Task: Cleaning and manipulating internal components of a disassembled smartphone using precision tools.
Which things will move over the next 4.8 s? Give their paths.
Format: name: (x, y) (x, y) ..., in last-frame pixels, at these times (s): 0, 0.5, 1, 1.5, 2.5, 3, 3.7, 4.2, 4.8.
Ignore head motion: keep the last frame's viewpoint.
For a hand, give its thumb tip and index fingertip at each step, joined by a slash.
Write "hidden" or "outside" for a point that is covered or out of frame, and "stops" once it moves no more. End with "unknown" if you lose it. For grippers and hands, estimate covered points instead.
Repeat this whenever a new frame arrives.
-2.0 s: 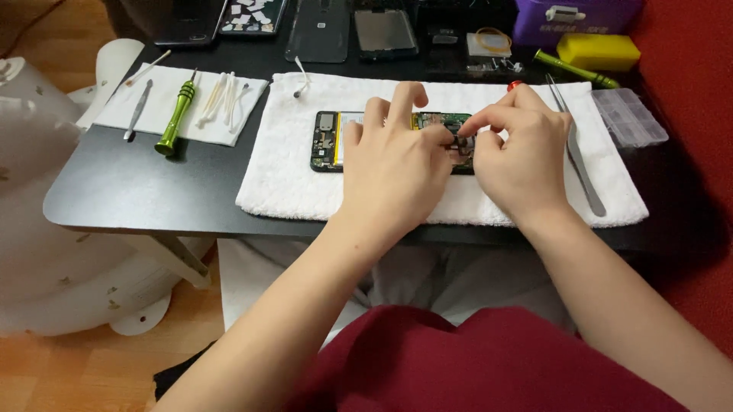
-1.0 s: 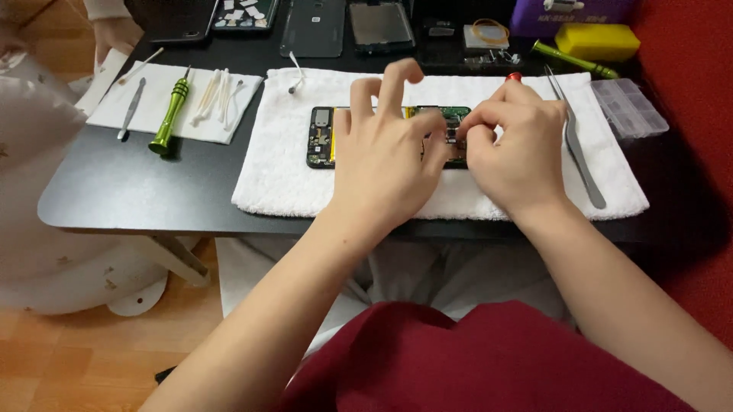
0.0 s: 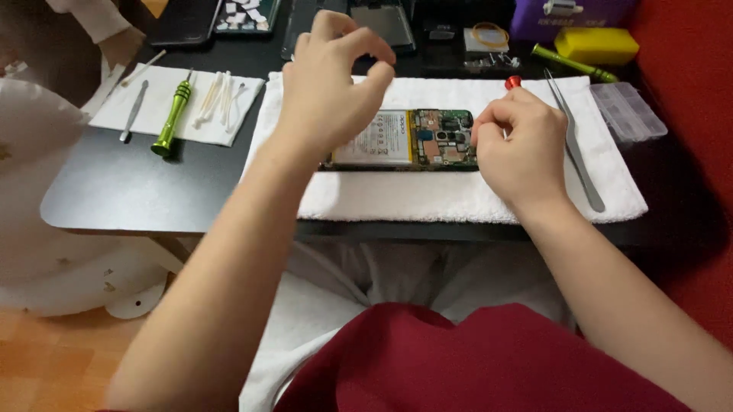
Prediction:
opened smartphone with exposed battery: (396, 140) (395, 139) (388, 130) (354, 141) (327, 139) (326, 137) (326, 137) (326, 137) (308, 138)
bent cotton swab with dirty tip: (298, 72) (298, 72) (298, 72) hidden hidden (290, 65) (250, 90) (245, 95) (245, 95)
left hand: (379, 66)/(392, 66) (395, 180)/(396, 94) (414, 170)/(377, 86) (407, 133)/(353, 39) (364, 108)/(339, 64) (286, 73)/(276, 63) (242, 102)/(229, 83) (384, 132)/(351, 28) (349, 128)/(321, 27)
right hand: (496, 129)/(475, 147) (497, 129)/(474, 143) (497, 131)/(474, 143) (495, 132)/(474, 143) (493, 132)/(473, 145) (493, 132)/(472, 144) (492, 132)/(472, 142) (493, 132)/(471, 145) (485, 140)/(461, 156)

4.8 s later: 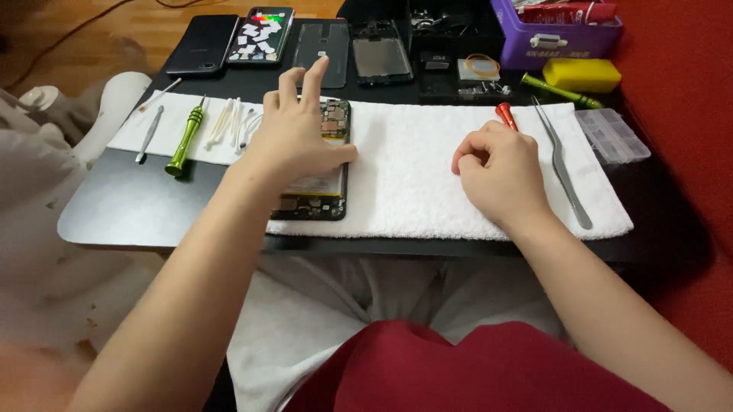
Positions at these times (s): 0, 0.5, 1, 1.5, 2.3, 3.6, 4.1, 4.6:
black phone midframe: (380, 53) (380, 53) (380, 53) (380, 53) (379, 54) (388, 51) outside (350, 21)
left hand: (351, 151)/(325, 60) (352, 145)/(343, 74) (398, 116)/(381, 99) (402, 89)/(382, 110) (415, 107)/(392, 108) (423, 60)/(395, 81) outside/(379, 52) (249, 8)/(339, 15)

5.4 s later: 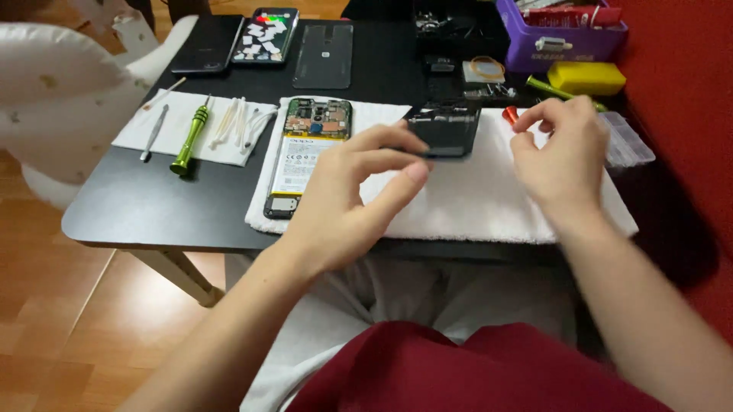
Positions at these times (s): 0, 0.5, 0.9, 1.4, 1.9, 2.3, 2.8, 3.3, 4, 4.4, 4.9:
black phone midframe: (433, 132) (441, 166) (462, 163) (457, 160) stops
red screwdriver: (515, 121) (515, 121) (564, 135) (592, 109) (518, 66) (495, 71) (525, 64) (515, 133) (514, 142) stops
left hand: (423, 168)/(427, 178) (483, 187)/(447, 119) (475, 195)/(493, 113) (486, 179)/(492, 123) (505, 179)/(478, 127) (503, 172)/(477, 122) (503, 194)/(487, 115) (498, 182)/(483, 137) (496, 184)/(484, 135) (498, 183)/(483, 136) (494, 193)/(474, 147)
right hand: (527, 135)/(519, 129) (537, 152)/(545, 123) (548, 152)/(576, 118) (587, 124)/(590, 119) (515, 92)/(509, 86) (510, 91)/(512, 79) (509, 89)/(522, 95) (510, 148)/(520, 157) (510, 148)/(518, 160) (509, 154)/(521, 143) (505, 151)/(508, 157)

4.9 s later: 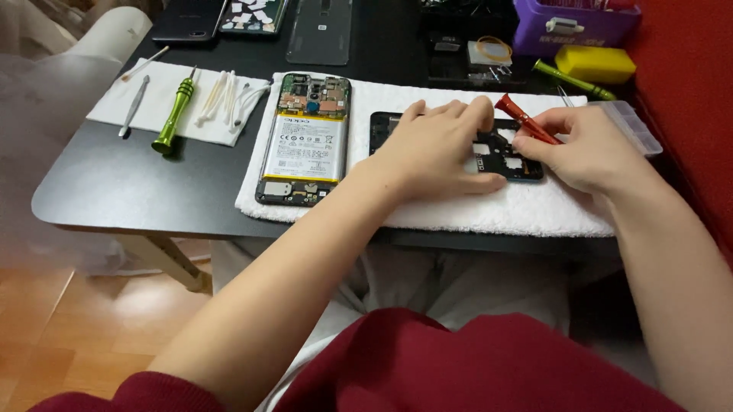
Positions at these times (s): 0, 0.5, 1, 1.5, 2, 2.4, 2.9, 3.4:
left hand: (500, 183)/(481, 133) (503, 171)/(494, 174) (522, 158)/(516, 146) (515, 162)/(516, 150) (519, 161)/(513, 147) (515, 162)/(509, 153) (527, 169)/(516, 158) (528, 167)/(505, 160)
right hand: (512, 138)/(515, 145) (514, 140)/(523, 142) (514, 138)/(527, 145) (519, 135)/(525, 147) (521, 140)/(523, 147) (518, 142)/(523, 148) (527, 135)/(524, 131) unknown

